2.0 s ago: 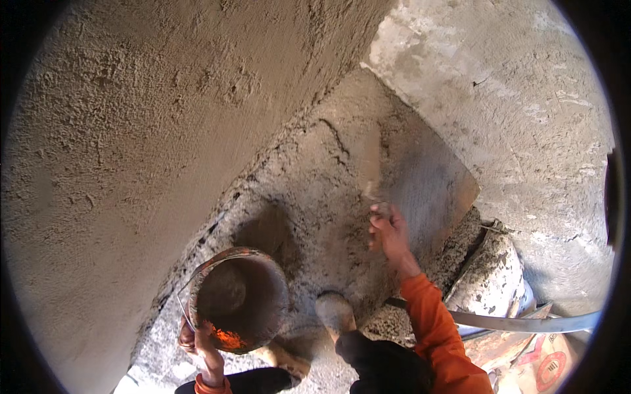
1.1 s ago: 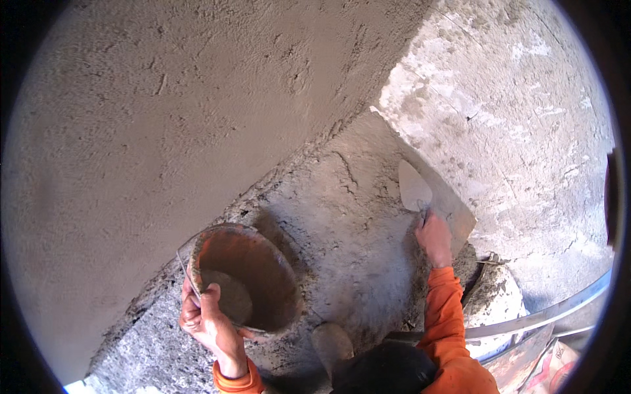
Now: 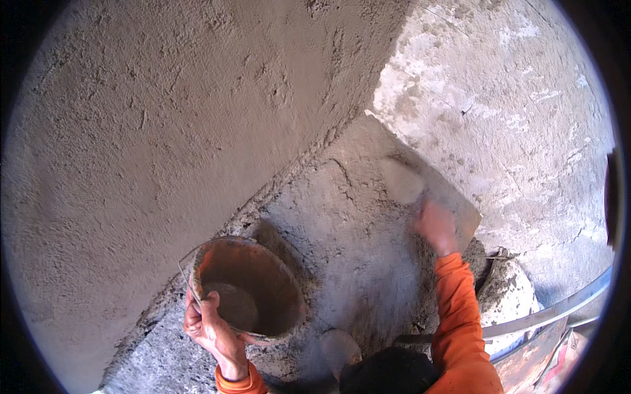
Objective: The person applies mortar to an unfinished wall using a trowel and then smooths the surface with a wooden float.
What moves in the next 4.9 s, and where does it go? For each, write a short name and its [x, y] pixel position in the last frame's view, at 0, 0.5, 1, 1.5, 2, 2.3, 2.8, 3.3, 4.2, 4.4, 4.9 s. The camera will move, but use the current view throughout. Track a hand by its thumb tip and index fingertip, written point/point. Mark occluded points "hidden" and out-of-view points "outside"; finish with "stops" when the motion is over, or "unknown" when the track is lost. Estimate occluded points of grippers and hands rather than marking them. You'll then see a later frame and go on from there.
mortar-stained bucket with wire handle: [246, 290] [259, 274] [262, 269] [247, 279] [248, 285] [238, 287] [258, 288] [263, 292] [243, 305] [204, 335] [204, 331]
steel trowel with wooden handle: [405, 185] [391, 135] [324, 197] [350, 166] [436, 154] [333, 227] [377, 229] [375, 267] [415, 202] [326, 224] [278, 232]
left hand: [213, 298]/[206, 279] [238, 272]/[230, 259] [241, 242]/[240, 231] [239, 244]/[237, 237] [255, 250]/[246, 241] [244, 247]/[234, 237] [282, 269]/[270, 264] [305, 294]/[293, 289] [214, 314]/[217, 322] [193, 347]/[198, 357] [186, 336]/[177, 320]
right hand: [420, 210]/[425, 203] [406, 154]/[405, 150] [362, 214]/[362, 208] [373, 189]/[374, 184] [439, 188]/[443, 178] [366, 256]/[362, 247] [390, 268]/[393, 260] [377, 306]/[384, 300] [408, 233]/[417, 230] [332, 256]/[337, 247] [320, 274]/[314, 258]

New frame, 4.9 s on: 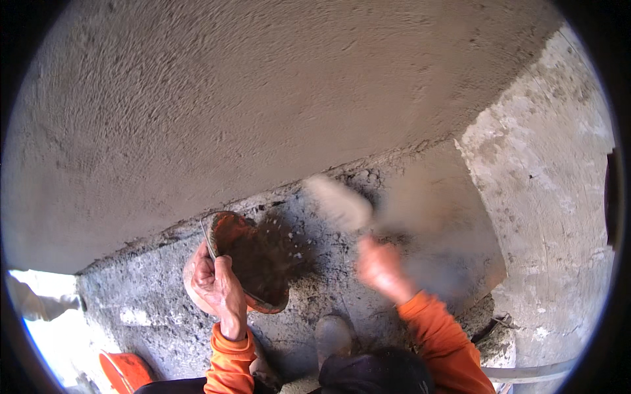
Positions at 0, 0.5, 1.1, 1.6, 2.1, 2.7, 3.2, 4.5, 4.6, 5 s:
mortar-stained bucket with wire handle: [242, 263] [237, 263] [241, 268] [233, 272] [185, 311] [191, 319] [188, 320] [178, 338] stops
steel trowel with wooden handle: [344, 207] [371, 206] [425, 248] [374, 217] [324, 224] [358, 245] [384, 256] [211, 305] [198, 305] [345, 218]
left hand: [221, 260]/[218, 241] [228, 259]/[220, 236] [242, 270]/[241, 267] [233, 276]/[227, 276] [147, 326]/[143, 313] [170, 337]/[159, 321] [165, 333]/[158, 322] [155, 350]/[155, 344] [152, 351]/[150, 344] [144, 357]/[144, 351]
right hand: [363, 260]/[365, 244] [383, 239]/[387, 229] [403, 279]/[409, 270] [368, 261]/[376, 255] [329, 258]/[334, 248] [360, 282]/[361, 271] [378, 293]/[387, 278] [238, 329]/[235, 317] [228, 331]/[226, 322] [347, 253]/[352, 244]

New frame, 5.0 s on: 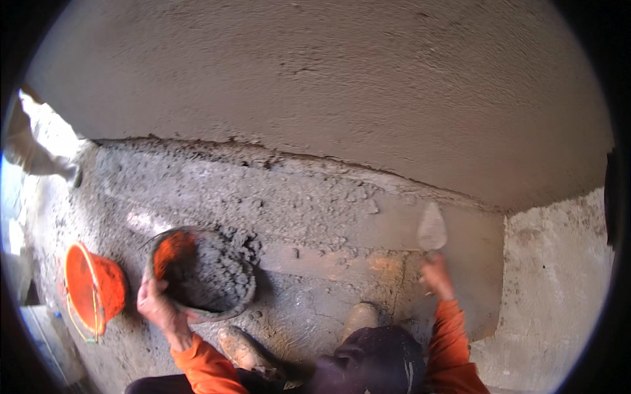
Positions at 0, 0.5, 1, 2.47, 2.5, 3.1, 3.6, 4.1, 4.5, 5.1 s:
mortar-stained bucket with wire handle: [202, 274] [162, 258] [170, 277] [164, 277] stops
steel trowel with wooden handle: [432, 231] [410, 225] [364, 207] [286, 223] [276, 222] [220, 204] [363, 266] [246, 240] [233, 242] [164, 260]
left hand: [157, 280]/[160, 272] [131, 294]/[127, 283] [146, 315]/[147, 299] [257, 210]/[238, 203] [257, 208]/[238, 202] [129, 296]/[129, 280] [217, 221]/[196, 221] [224, 217]/[208, 213] [194, 253]/[174, 234] [129, 301]/[121, 310]
right hand: [421, 259]/[424, 255] [397, 257]/[406, 249] [360, 249]/[370, 235] [297, 256]/[302, 252] [289, 256]/[294, 251] [252, 244]/[254, 236] [390, 290]/[390, 284] [254, 260]/[262, 260] [276, 284]/[279, 272] [212, 276]/[205, 261]

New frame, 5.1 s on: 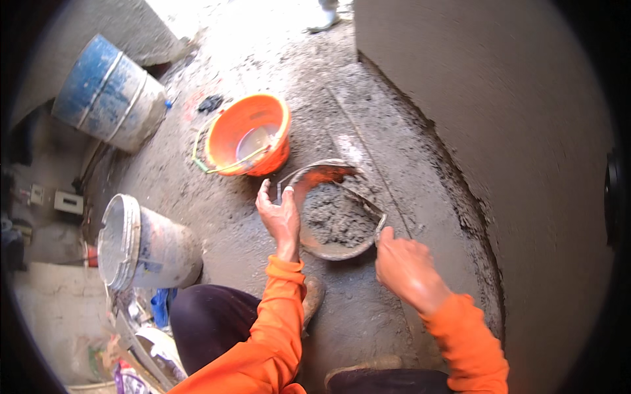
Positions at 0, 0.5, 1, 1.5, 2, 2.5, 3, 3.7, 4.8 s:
mortar-stained bucket with wire handle: [333, 211] [328, 216] [232, 218] stops
steel trowel with wooden handle: [368, 207] [338, 237] hidden hidden hidden hidden hidden [267, 241] [268, 215]
orange water bucket with yellow-green handle: [248, 136] [248, 136] [262, 131] [296, 116] [252, 140] stops
left hand: [287, 187]/[266, 181] [292, 216]/[287, 223] [228, 215]/[221, 221] [260, 217]/[265, 214] [246, 233]/[255, 232] [251, 237]/[263, 229] [249, 237]/[263, 238] [211, 234]/[207, 242] [250, 245]/[254, 257]
right hand: [391, 258]/[395, 243] [324, 271]/[341, 263] [300, 141]/[304, 146] [280, 128]/[280, 137] [253, 141]/[256, 149] [243, 166]/[247, 176] [296, 142]/[303, 144] [273, 227]/[273, 215] [280, 250]/[290, 234]

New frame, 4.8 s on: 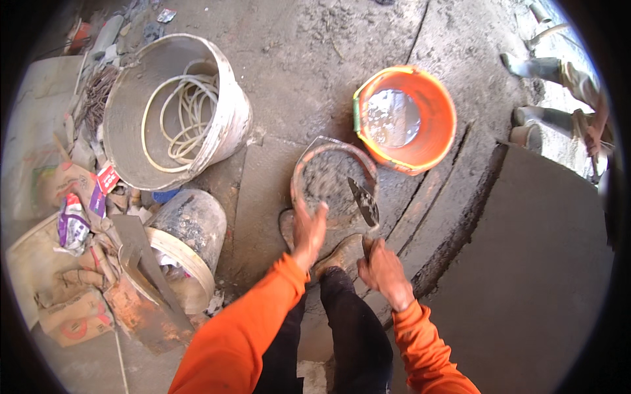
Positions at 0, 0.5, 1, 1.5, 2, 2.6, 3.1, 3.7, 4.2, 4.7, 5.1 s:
mortar-stained bucket with wire handle: [334, 185] [334, 185] [334, 185] [334, 185] [338, 191] [335, 193] [334, 200] [336, 204] [339, 202] [332, 208] [339, 205]
steel trowel with wooden handle: [365, 209] [305, 86] [287, 142] [337, 164] [337, 218] [347, 192] [344, 231] [346, 202] [365, 201] [330, 236] [340, 209]
left hand: [323, 203]/[309, 202] [339, 115]/[337, 117] [321, 150]/[331, 150] [303, 190]/[295, 187] [307, 176]/[303, 190] [305, 181]/[306, 181] [304, 181]/[307, 184] [309, 185]/[309, 185] [310, 184]/[308, 193] [299, 194]/[303, 201] [306, 198]/[311, 205]
right hand: [364, 259]/[373, 247] [386, 110]/[379, 114] [338, 185]/[333, 158] [378, 212]/[387, 197] [327, 241]/[329, 239] [383, 232]/[381, 210] [335, 256]/[340, 251] [344, 237]/[352, 226] [370, 225]/[371, 216] [326, 260]/[326, 257] [350, 247]/[354, 235]

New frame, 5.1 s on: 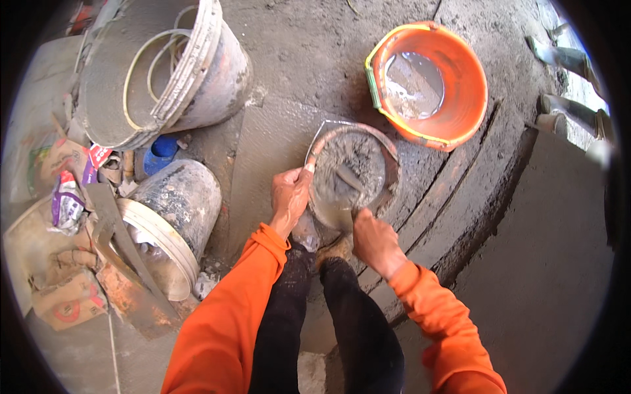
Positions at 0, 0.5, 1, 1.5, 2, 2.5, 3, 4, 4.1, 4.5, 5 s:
mortar-stained bucket with wire handle: [351, 177] [356, 157] [350, 160] [351, 160] [344, 160] [350, 168] [348, 180] [352, 183] [349, 183] stops
steel trowel with wooden handle: [351, 185] [355, 179] [355, 179] [355, 179] [355, 179] [352, 183] [369, 202] [375, 164] [379, 175] [353, 217] [351, 191]
orange water bucket with yellow-green handle: [428, 86] [428, 86] [421, 75] [420, 71] [423, 79] [428, 87] stops
yellow sponge: hidden [422, 89] [429, 125] [435, 130] [418, 158] [415, 82] stops
left hand: [310, 167]/[316, 177] [341, 114]/[334, 119] [336, 117]/[330, 125] [340, 115]/[335, 124] [336, 116]/[330, 124] [317, 138]/[313, 151] [302, 174]/[307, 184] [305, 175]/[306, 188] [305, 175]/[305, 190] [300, 176]/[303, 190] [299, 176]/[301, 186]
right hand: [362, 231]/[367, 216] [429, 72]/[437, 68] [439, 137]/[437, 120] [448, 131]/[436, 110] [426, 145]/[416, 129] [344, 229]/[358, 212] [372, 231]/[374, 219] [388, 209]/[392, 194] [384, 220]/[391, 209] [356, 245]/[354, 238] [343, 216]/[341, 209]

